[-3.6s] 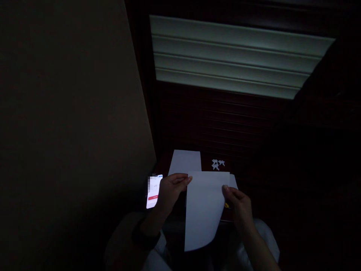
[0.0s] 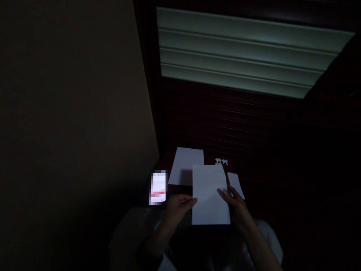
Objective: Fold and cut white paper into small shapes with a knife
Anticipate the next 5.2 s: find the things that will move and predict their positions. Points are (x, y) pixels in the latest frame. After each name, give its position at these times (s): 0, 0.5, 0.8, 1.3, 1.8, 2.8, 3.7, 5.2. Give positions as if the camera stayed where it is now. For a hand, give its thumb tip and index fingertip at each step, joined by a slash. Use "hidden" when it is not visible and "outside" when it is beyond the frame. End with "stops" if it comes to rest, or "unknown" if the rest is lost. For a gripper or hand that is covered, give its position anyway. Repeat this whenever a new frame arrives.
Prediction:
white paper sheet folded in half: (210, 194) (209, 196) (207, 185) (208, 206) (200, 222) (201, 229) (217, 240) (208, 206)
right hand: (227, 191)/(225, 184) (224, 201)/(223, 186) (237, 181)/(228, 179) (224, 183)/(223, 187) (209, 197)/(214, 206) (206, 202)/(209, 209) (215, 214)/(218, 221) (213, 211)/(213, 201)

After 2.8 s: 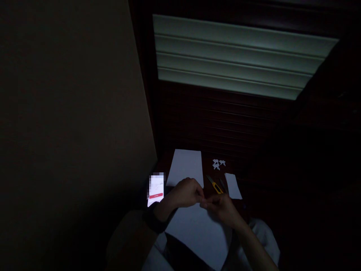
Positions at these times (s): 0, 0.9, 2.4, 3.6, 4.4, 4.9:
white paper sheet folded in half: (199, 230) (214, 241) (206, 207) (197, 205) (196, 213) (197, 216)
left hand: (206, 202)/(206, 202) (189, 206)/(191, 212) (190, 206)/(187, 196) (182, 204)/(181, 195) unknown
right hand: (204, 203)/(206, 210) (213, 214)/(215, 221) (211, 212)/(211, 202) (210, 210)/(212, 216) (210, 214)/(210, 222) (210, 214)/(210, 221)

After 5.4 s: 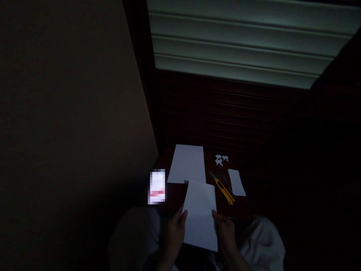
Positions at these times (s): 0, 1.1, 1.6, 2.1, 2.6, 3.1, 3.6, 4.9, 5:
white paper sheet folded in half: (200, 215) (201, 210) (200, 197) (198, 198) (197, 200) (198, 198) (199, 198) stops
left hand: (187, 212)/(185, 205) (187, 214)/(184, 204) (187, 198)/(186, 191) (185, 191)/(185, 186) (183, 192)/(183, 189) (185, 192)/(184, 187) (185, 192)/(184, 189) stops
right hand: (215, 213)/(215, 221) (217, 205)/(214, 208) (215, 192)/(213, 197) (213, 193)/(211, 197) (211, 195)/(210, 197) (212, 194)/(211, 194) (212, 194)/(211, 195) (214, 192)/(211, 192) (214, 192)/(212, 193)

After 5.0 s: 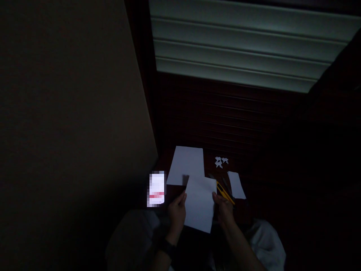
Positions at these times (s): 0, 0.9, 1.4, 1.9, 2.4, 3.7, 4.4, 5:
left hand: (186, 196)/(186, 192) (187, 190)/(186, 188) (187, 193)/(187, 189) (187, 193)/(187, 189) (187, 194)/(187, 190) (187, 195)/(187, 190) (189, 191)/(190, 185) (187, 186)/(187, 181)

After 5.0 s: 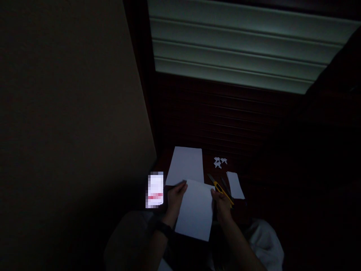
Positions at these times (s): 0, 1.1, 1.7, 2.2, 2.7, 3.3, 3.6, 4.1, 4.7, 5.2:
white paper sheet folded in half: (196, 210) (196, 212) (194, 212) (195, 210) (194, 211) (195, 209) (197, 204) (196, 202) (199, 200) (197, 196)

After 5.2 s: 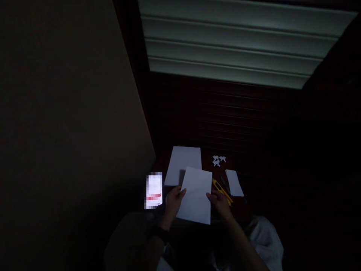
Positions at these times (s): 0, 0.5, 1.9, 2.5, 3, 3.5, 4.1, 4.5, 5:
white paper sheet folded in half: (196, 195) (200, 189) (206, 190) (207, 193) (219, 195) (201, 198) (198, 197) stops
left hand: (186, 190)/(185, 188) (186, 188)/(183, 184) (195, 186)/(197, 191) (200, 196)/(200, 200) (186, 185)/(188, 183) (189, 190)/(194, 190) (184, 191)/(188, 190) stops
right hand: (209, 194)/(208, 193) (213, 191)/(213, 191) (242, 191)/(236, 187) (228, 196)/(223, 194) (234, 187)/(232, 192) (217, 194)/(213, 195) (212, 198)/(212, 203) (212, 203)/(210, 196) (213, 201)/(211, 196)

